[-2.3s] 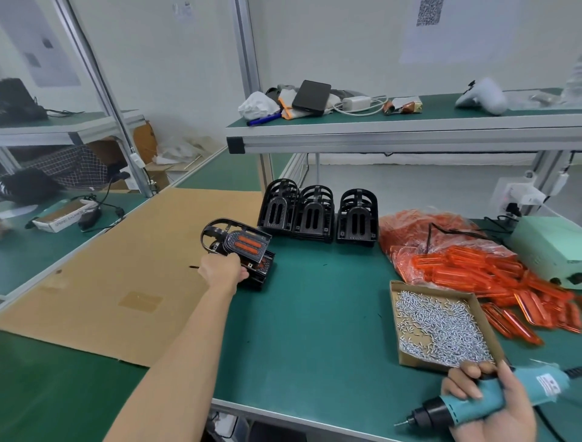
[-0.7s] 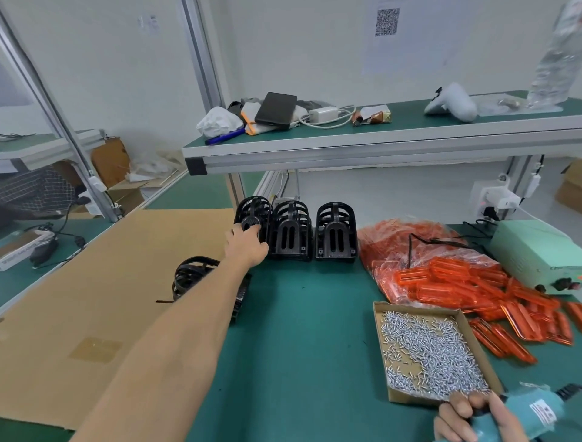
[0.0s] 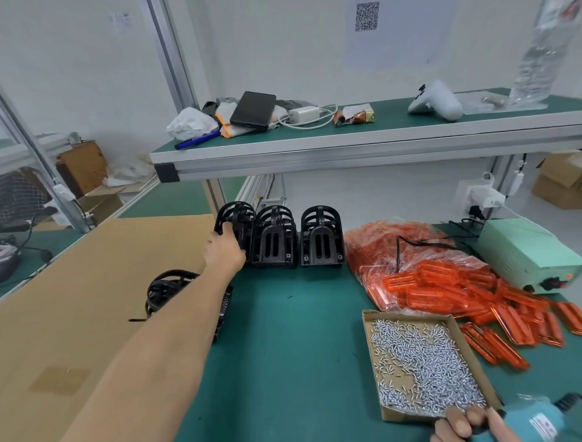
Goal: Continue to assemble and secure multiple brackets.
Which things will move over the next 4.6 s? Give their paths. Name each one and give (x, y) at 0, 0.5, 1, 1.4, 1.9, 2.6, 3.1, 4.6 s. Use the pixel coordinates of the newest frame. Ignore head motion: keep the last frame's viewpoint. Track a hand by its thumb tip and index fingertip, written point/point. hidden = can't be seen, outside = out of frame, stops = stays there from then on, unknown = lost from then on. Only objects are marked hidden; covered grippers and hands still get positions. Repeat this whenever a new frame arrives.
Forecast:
black plastic bracket: (242, 240) (251, 255) (314, 393) (314, 395) (324, 402) (330, 414) stops
orange reflector insert: hidden hidden hidden hidden hidden hidden (432, 276) (326, 408)

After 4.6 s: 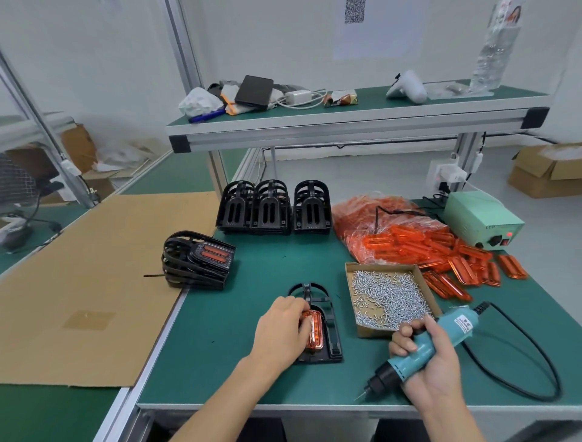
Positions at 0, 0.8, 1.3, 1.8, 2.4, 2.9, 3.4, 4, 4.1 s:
left hand: (308, 314)/(309, 309) (313, 312)/(313, 307) (311, 314)/(311, 314) (313, 316)/(311, 315) (303, 304)/(301, 305) (286, 318)/(282, 326) (313, 346)/(315, 337) (318, 351)/(316, 348) (318, 350)/(315, 349)

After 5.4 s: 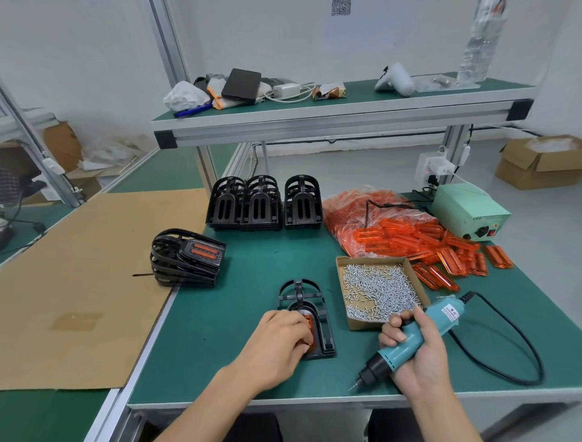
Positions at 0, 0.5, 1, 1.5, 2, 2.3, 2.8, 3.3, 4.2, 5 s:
teal electric screwdriver: (412, 340) (413, 340) (412, 342) (413, 339) (402, 303) (404, 304) (395, 304) (391, 299) (317, 254) (296, 255)
small silver screw: hidden hidden hidden (354, 300) (323, 335) (325, 337) (321, 340) (318, 338) (307, 314) (304, 318)
left hand: (309, 341)/(314, 339) (376, 293)/(380, 288) (386, 291)/(377, 300) (355, 300)/(361, 307) (318, 344)/(325, 347) (312, 335)/(322, 345) (312, 340)/(316, 345) (309, 340)/(314, 348) (307, 313)/(306, 312) (301, 321)/(298, 310)
right hand: (409, 306)/(406, 317) (409, 306)/(405, 317) (409, 306)/(405, 317) (409, 305)/(405, 314) (406, 267)/(402, 279) (409, 269)/(403, 280) (397, 270)/(392, 281) (392, 266)/(387, 279) (295, 237)/(298, 255) (271, 249)/(279, 263)

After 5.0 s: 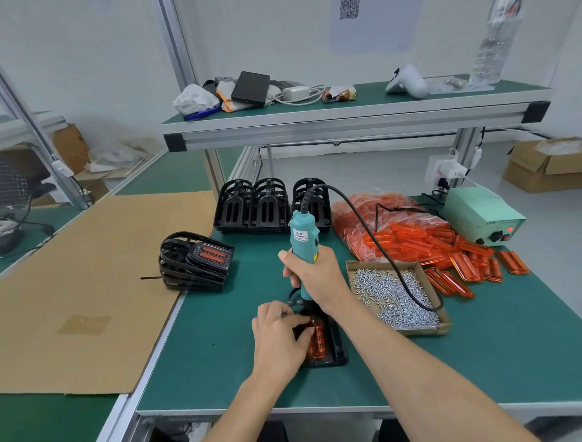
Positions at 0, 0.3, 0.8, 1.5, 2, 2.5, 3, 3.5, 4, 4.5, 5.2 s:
teal electric screwdriver: (306, 260) (306, 261) (378, 240) (449, 350) (448, 348) (439, 327) (425, 300) (416, 294) (396, 275) (338, 273) (322, 278)
black plastic bracket: (321, 332) (320, 332) (317, 327) (320, 311) (320, 311) (320, 311) (320, 311) (320, 311) (320, 311) (316, 317) (319, 320)
orange reflector insert: (316, 340) (316, 340) (316, 341) (323, 328) (323, 328) (323, 328) (323, 328) (323, 328) (323, 328) (319, 331) (320, 333)
small silver screw: hidden hidden hidden hidden hidden (343, 319) (335, 318) (329, 317) (325, 323) (324, 337) (324, 340)
left hand: (311, 327)/(308, 316) (312, 327)/(308, 317) (313, 324)/(311, 318) (381, 301)/(381, 303) (387, 306)/(383, 308) (343, 321)/(347, 320) (328, 317)/(335, 322) (322, 312)/(330, 324) (322, 326)/(327, 326) (325, 337)/(323, 335) (323, 345)/(320, 336)
right hand: (282, 253)/(289, 268) (281, 258)/(285, 273) (355, 219)/(359, 227) (449, 316)/(444, 326) (446, 315)/(441, 326) (444, 294)/(440, 305) (430, 268)/(425, 279) (415, 260)/(412, 274) (386, 244)/(384, 258) (312, 258)/(315, 276) (296, 267)/(302, 287)

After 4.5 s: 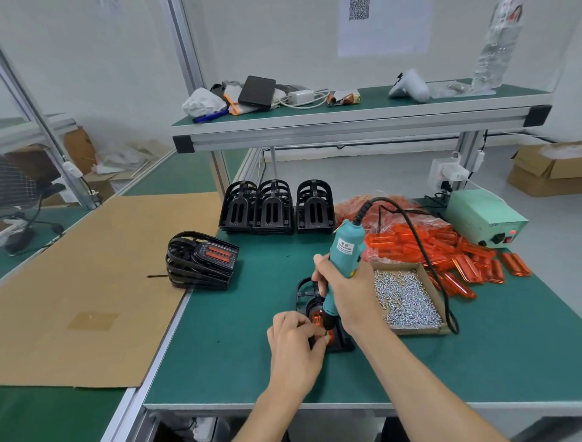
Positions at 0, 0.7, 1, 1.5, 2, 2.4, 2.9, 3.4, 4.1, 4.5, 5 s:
teal electric screwdriver: (342, 272) (326, 276) (325, 277) (332, 276) (405, 265) (440, 347) stops
black plastic bracket: (320, 314) (323, 317) (322, 317) (322, 317) (323, 314) (324, 308) (300, 289) (278, 323) (230, 241) (196, 233) (208, 242)
orange reflector insert: (323, 328) (324, 330) (323, 330) (323, 330) (324, 327) (310, 327) (295, 328) (280, 329) (240, 245) (208, 235) (222, 247)
left hand: (328, 335)/(327, 333) (327, 343)/(323, 335) (328, 343)/(323, 336) (328, 344)/(325, 337) (338, 347)/(327, 337) (365, 345)/(338, 320) (309, 311)/(295, 296) (254, 326)/(249, 345) (223, 257)/(202, 249) (197, 250)/(174, 238) (210, 256)/(191, 248)
right hand: (316, 256)/(320, 274) (300, 265)/(306, 285) (298, 270)/(305, 288) (305, 271)/(310, 281) (399, 236)/(397, 246) (451, 313)/(446, 322) (448, 316)/(441, 324) (443, 315)/(438, 323) (428, 316)/(391, 299) (426, 298)/(419, 308) (445, 313)/(440, 322)

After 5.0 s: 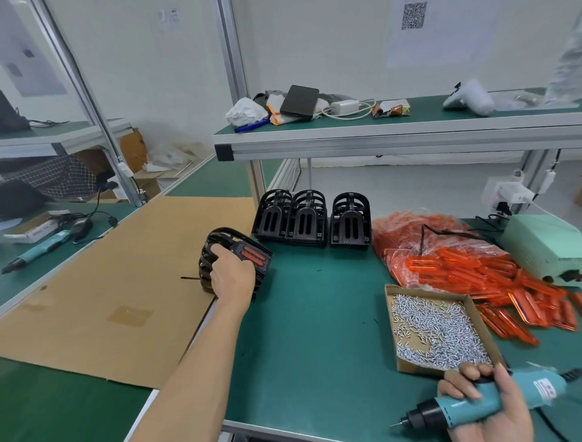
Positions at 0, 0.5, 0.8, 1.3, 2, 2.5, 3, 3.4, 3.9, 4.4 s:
teal electric screwdriver: (486, 401) (486, 400) (484, 397) (485, 393) (486, 389) (477, 399) (479, 400) (477, 400) stops
black plastic bracket: (350, 219) (350, 219) (350, 219) (351, 210) (343, 209) (346, 347) (349, 355) (369, 365) stops
orange reflector insert: hidden hidden hidden hidden hidden hidden hidden hidden (432, 272) (417, 263)
left hand: (241, 265)/(223, 255) (244, 254)/(227, 246) (311, 235)/(306, 223) (368, 252)/(366, 219) (358, 218)/(347, 210) (317, 343)/(329, 338) (334, 359)/(312, 337) (437, 287)/(442, 281) (413, 273)/(424, 266) (409, 273)/(408, 277)
right hand: (501, 362)/(493, 372) (475, 353)/(463, 355) (473, 343)/(437, 323) unknown

